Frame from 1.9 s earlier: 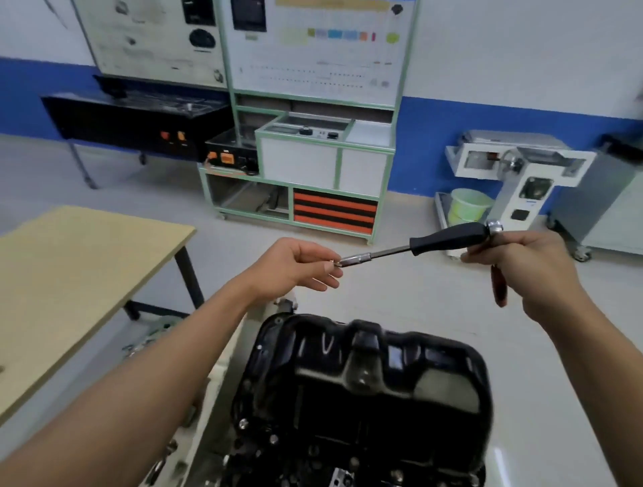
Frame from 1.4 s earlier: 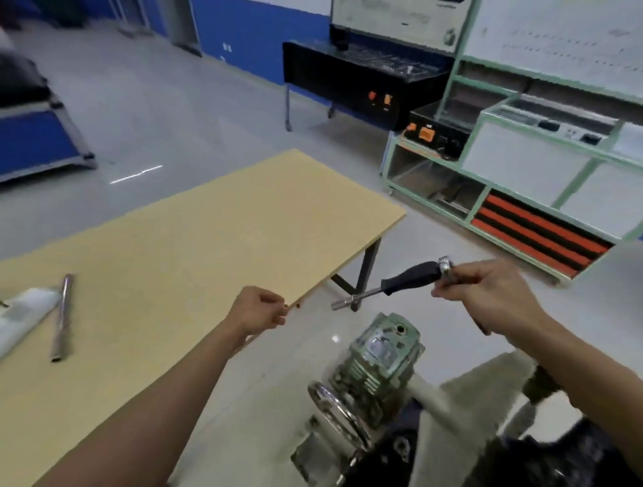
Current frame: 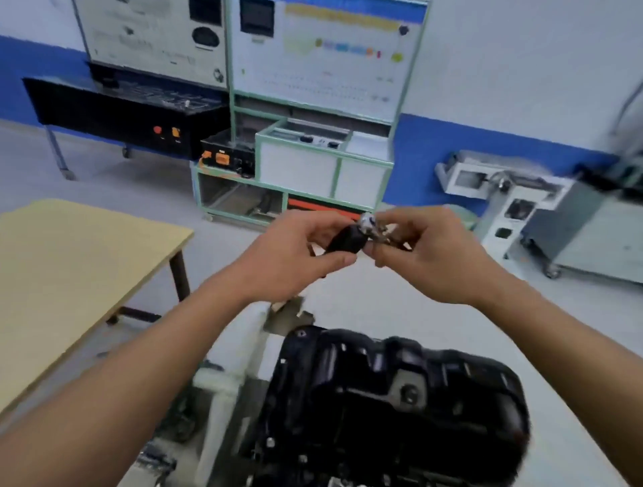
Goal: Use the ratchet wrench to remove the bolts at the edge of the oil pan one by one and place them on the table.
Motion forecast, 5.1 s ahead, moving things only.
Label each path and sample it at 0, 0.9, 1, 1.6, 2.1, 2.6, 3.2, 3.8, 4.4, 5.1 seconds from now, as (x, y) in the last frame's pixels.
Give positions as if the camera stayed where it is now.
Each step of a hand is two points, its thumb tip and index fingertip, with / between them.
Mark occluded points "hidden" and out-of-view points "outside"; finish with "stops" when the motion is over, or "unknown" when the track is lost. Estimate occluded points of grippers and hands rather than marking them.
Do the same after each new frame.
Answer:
red-handled ratchet wrench with black socket extension: (360, 231) (611, 375) (604, 375) (588, 379) (580, 383) (586, 402) (601, 377) (575, 367) (615, 389) (579, 380)
left hand: (350, 257)/(361, 235) (592, 399)/(600, 376) (584, 397)/(594, 380) (574, 405)/(569, 373) (575, 408)/(556, 391) (582, 413)/(584, 414) (576, 394)/(556, 376) (602, 413)/(577, 379) (618, 408)/(580, 385) (598, 423)/(601, 403)
right hand: (364, 247)/(361, 242) (598, 380)/(617, 381) (589, 379)/(604, 380) (580, 382)/outside (569, 393)/(612, 420) (620, 395)/(592, 396) outside (619, 347)/(588, 323) outside outside/(592, 356)

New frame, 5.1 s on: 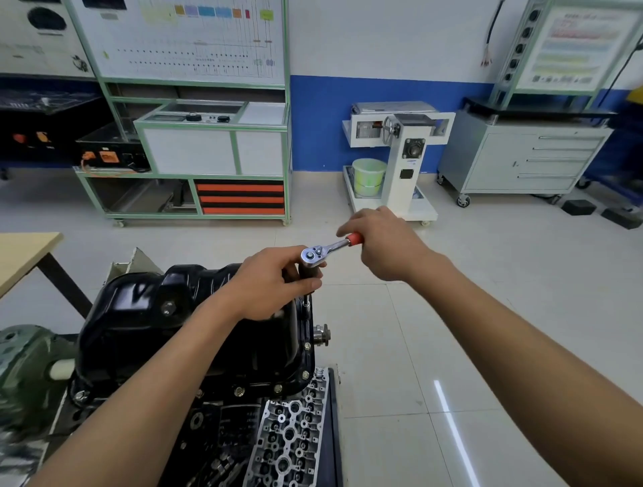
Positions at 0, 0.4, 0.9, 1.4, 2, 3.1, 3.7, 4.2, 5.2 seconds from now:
left hand: (320, 282)/(325, 267) (328, 271)/(316, 266) (328, 276)/(319, 263) (316, 283)/(315, 270) (319, 268)/(305, 262) (309, 272)/(310, 258) (312, 279)/(315, 266) (323, 272)/(316, 258) (331, 278)/(308, 266)
right hand: (371, 241)/(337, 235) (351, 286)/(366, 288) (336, 317)/(345, 317) (344, 238)/(334, 228) (296, 297)/(348, 302) (301, 271)/(323, 287) (324, 240)/(306, 240) (298, 273)/(319, 263) (315, 273)/(331, 264)

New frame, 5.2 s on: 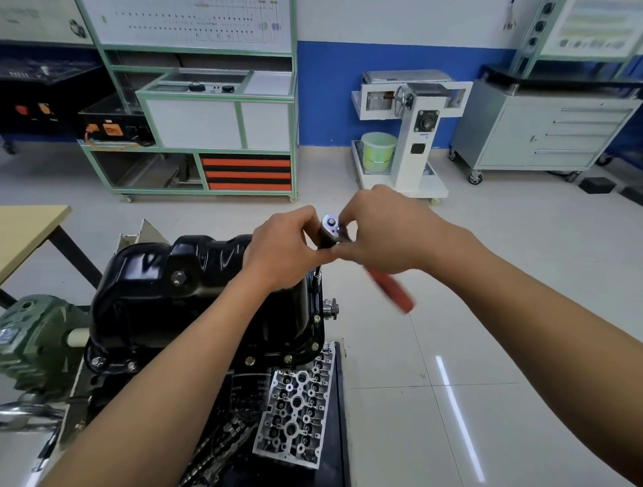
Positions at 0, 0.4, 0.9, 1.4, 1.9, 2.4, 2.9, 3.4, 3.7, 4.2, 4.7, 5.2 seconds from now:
red-handled ratchet wrench with black socket extension: (332, 229) (323, 230) (321, 226) (323, 225) (315, 227) (322, 224) (335, 224) (326, 228) (336, 228) (330, 219) (332, 228) (337, 223)
left hand: (344, 250)/(320, 238) (341, 252)/(330, 239) (331, 254)/(331, 247) (340, 245)/(331, 242) (325, 261)/(329, 248) (338, 243)/(338, 236) (326, 255)/(334, 241) (337, 247)/(315, 233) (344, 258)/(331, 232) (339, 243)/(331, 237) (339, 258)/(334, 243) (342, 256)/(334, 248)
right hand: (329, 244)/(344, 236) (330, 252)/(324, 239) (341, 222)/(325, 225) (334, 242)/(327, 229) (332, 222)/(310, 218) (321, 248)/(323, 239) (353, 218)/(326, 222) (320, 251)/(342, 243) (360, 213)/(333, 218) (346, 217)/(343, 200) (353, 223)/(342, 232) (359, 219)/(349, 212)

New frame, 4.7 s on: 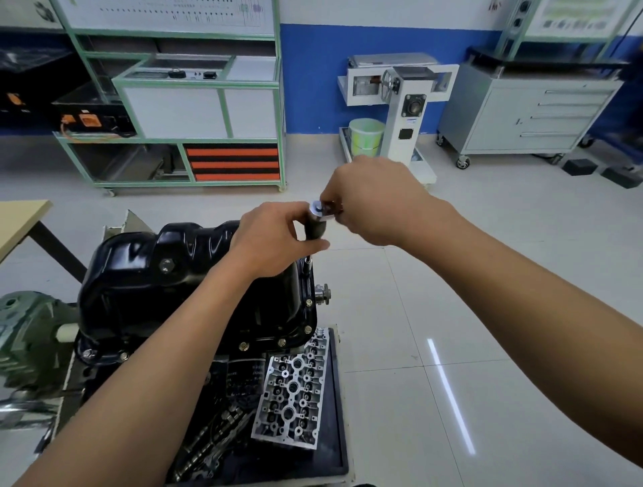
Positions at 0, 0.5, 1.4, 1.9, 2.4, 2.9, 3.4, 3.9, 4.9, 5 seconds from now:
red-handled ratchet wrench with black socket extension: (320, 211) (324, 206) (324, 212) (320, 208) (322, 209) (321, 206) (329, 207) (328, 204) (351, 209) (356, 209)
left hand: (327, 241)/(322, 226) (330, 240)/(322, 231) (324, 246)/(320, 236) (332, 238)/(312, 227) (319, 244)/(321, 235) (320, 232)/(308, 223) (318, 241)/(326, 227) (324, 233)/(318, 226) (298, 265)/(301, 259) (298, 263)/(302, 261)
right hand: (340, 205)/(329, 214) (346, 201)/(336, 195) (341, 208)/(311, 211) (330, 223)/(334, 217) (338, 206)/(302, 202) (322, 224)/(333, 224) (345, 204)/(313, 199) (319, 219)/(343, 222) (370, 209)/(339, 208) (372, 210)/(345, 207)

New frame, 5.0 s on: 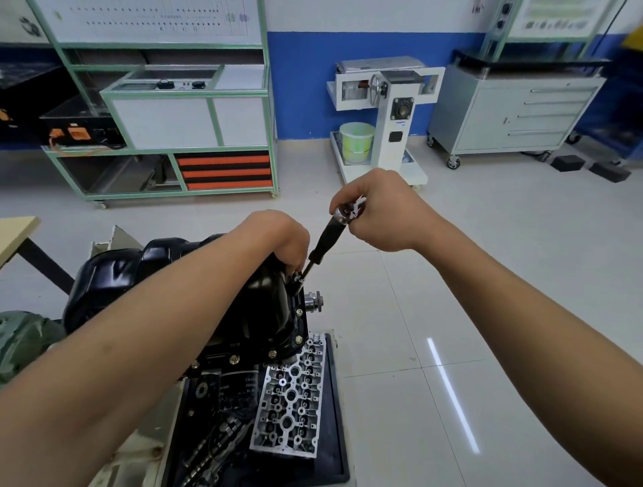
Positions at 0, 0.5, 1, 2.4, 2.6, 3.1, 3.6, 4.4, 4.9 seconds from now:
red-handled ratchet wrench with black socket extension: (340, 219) (391, 222) (388, 194) outside outside outside outside (301, 255) (301, 245)
small metal bolt: hidden hidden (303, 234) outside outside hidden hidden hidden hidden
left hand: (287, 273)/(291, 270) (298, 282)/(295, 267) (300, 234)/(299, 237) outside outside outside outside (300, 280)/(293, 263) (297, 269)/(289, 258)
right hand: (356, 219)/(329, 217) (406, 222)/(386, 221) (396, 195)/(379, 190) outside outside outside outside (280, 267)/(292, 254) (282, 253)/(293, 245)

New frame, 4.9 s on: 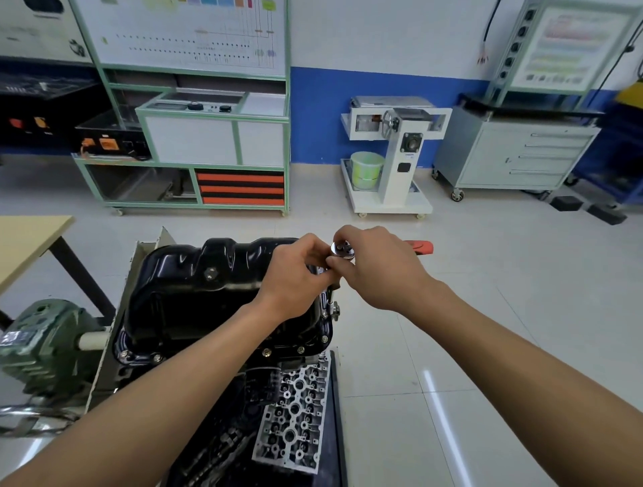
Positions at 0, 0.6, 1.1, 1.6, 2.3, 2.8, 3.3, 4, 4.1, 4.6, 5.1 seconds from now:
red-handled ratchet wrench with black socket extension: (343, 249) (337, 259) (330, 263) (336, 256) (349, 256) (344, 249) (342, 263) (346, 252) (348, 257) (344, 265) (346, 251)
left hand: (335, 271)/(331, 260) (334, 281)/(329, 268) (341, 287)/(335, 282) (337, 286)/(337, 279) (345, 285)/(344, 272) (341, 275)/(342, 263) (342, 277)/(341, 268) (346, 279)/(342, 271) (347, 278)/(342, 271) (344, 281)/(345, 273) (339, 278)/(342, 256)
right hand: (328, 254)/(336, 249) (325, 260)/(354, 268) (329, 269)/(347, 263) (337, 271)/(324, 256) (385, 256)/(376, 262) (381, 254)/(370, 238) (340, 315)/(377, 325) (384, 248)/(379, 252) (383, 273)/(394, 280) (327, 317)/(360, 322) (383, 230)/(351, 228)

